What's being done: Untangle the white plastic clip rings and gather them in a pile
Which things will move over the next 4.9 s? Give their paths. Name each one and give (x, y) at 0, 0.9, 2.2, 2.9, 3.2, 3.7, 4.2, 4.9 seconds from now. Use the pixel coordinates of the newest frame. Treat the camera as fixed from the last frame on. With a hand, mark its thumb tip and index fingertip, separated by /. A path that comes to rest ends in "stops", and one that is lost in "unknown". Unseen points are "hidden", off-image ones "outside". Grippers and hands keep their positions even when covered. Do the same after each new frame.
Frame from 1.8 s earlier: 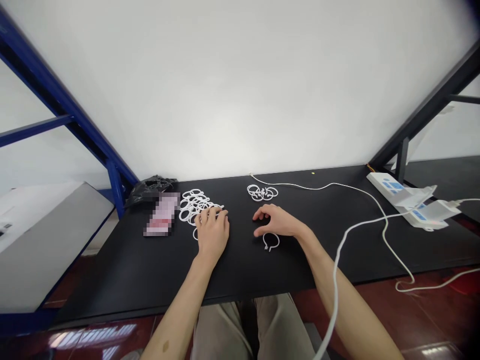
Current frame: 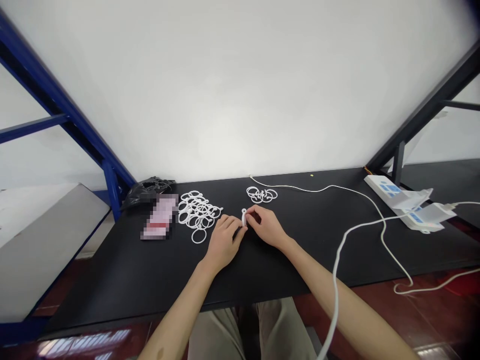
white plastic clip ring: hidden hidden hidden hidden hidden (258, 199) (240, 207) (241, 209)
left hand: (244, 227)/(246, 231) (230, 219)/(234, 215) (211, 229)/(212, 227) (192, 234)/(195, 228) (210, 238)/(215, 234) (248, 222)/(253, 221) (237, 213)/(241, 208) (241, 215)/(244, 213)
right hand: (248, 215)/(245, 218) (242, 221)/(242, 218) (246, 213)/(244, 210) (258, 205)/(257, 197) (255, 200)/(257, 195) (257, 197)/(256, 199) (247, 205)/(244, 207) (244, 206)/(242, 204)

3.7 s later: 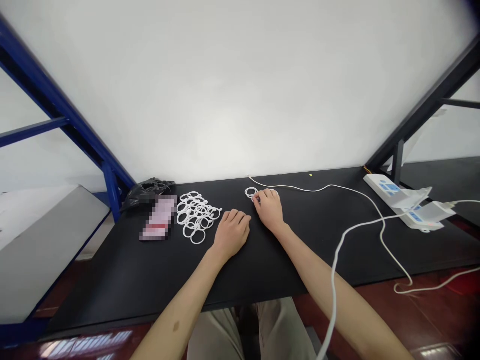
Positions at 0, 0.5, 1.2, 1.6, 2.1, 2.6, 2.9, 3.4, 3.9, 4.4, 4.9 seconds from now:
white plastic clip ring: (257, 199) (239, 207) (239, 209) (243, 210) (240, 211) (239, 211) (213, 205) (217, 202) stops
white plastic clip ring: (251, 192) (251, 192) (251, 192) (251, 192) (251, 192) (251, 192) (251, 192) (251, 192) (250, 196) (236, 206) (242, 211)
left hand: (247, 223)/(251, 221) (236, 213)/(240, 209) (239, 216)/(243, 213) (245, 219)/(246, 214) (242, 215)/(242, 217) (239, 215)/(241, 212) (215, 208)/(217, 206) (224, 211)/(228, 208) (239, 220)/(242, 219) (236, 215)/(239, 212) (244, 220)/(245, 214)
right hand: (256, 197)/(256, 199) (245, 206)/(242, 208) (243, 206)/(241, 205) (245, 201)/(248, 211) (243, 205)/(242, 209) (243, 205)/(243, 208) (250, 204)/(250, 199) (252, 203)/(253, 192) (256, 200)/(253, 200) (244, 209)/(238, 199) (245, 202)/(249, 211)

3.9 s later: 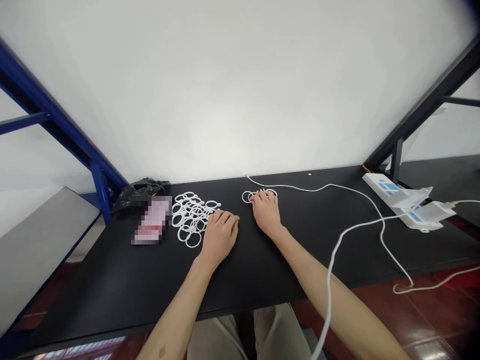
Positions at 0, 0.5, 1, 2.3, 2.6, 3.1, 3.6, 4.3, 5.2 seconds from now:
white plastic clip ring: (247, 197) (233, 209) (240, 214) (199, 207) hidden hidden hidden hidden hidden
white plastic clip ring: hidden (253, 198) (253, 198) (253, 198) (253, 198) (250, 196) (234, 208) (248, 219) (239, 213)
left hand: (236, 221)/(240, 220) (233, 217)/(237, 213) (241, 221)/(242, 216) (207, 210)/(210, 208) (208, 212)/(212, 208) (229, 216)/(233, 214) (232, 215)/(236, 211) (247, 225)/(251, 229) (240, 220)/(244, 220)
right hand: (254, 200)/(250, 200) (241, 210)/(235, 200) (242, 203)/(246, 212) (249, 201)/(247, 200) (257, 200)/(257, 194) (254, 202)/(252, 200) (241, 213)/(235, 213) (243, 205)/(239, 211) (242, 204)/(241, 208)

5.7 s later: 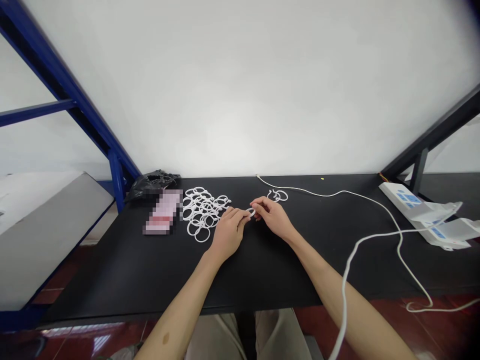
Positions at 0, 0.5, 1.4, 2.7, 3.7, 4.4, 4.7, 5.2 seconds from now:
white plastic clip ring: (273, 196) (273, 196) (264, 197) (247, 211) hidden hidden hidden hidden
white plastic clip ring: (281, 195) (281, 195) (281, 195) (281, 195) (276, 200) (252, 209) (257, 210) (254, 208)
left hand: (247, 217)/(251, 219) (246, 216)/(250, 217) (238, 214)/(242, 210) (248, 216)/(251, 217) (216, 196)/(218, 197) (251, 210)/(250, 202) (257, 212)/(256, 210) (256, 215)/(256, 219)
right hand: (253, 204)/(251, 207) (253, 204)/(252, 209) (264, 202)/(262, 202) (252, 206)/(252, 209) (270, 200)/(271, 197) (253, 204)/(250, 204) (258, 198)/(255, 202) (258, 197)/(254, 201)

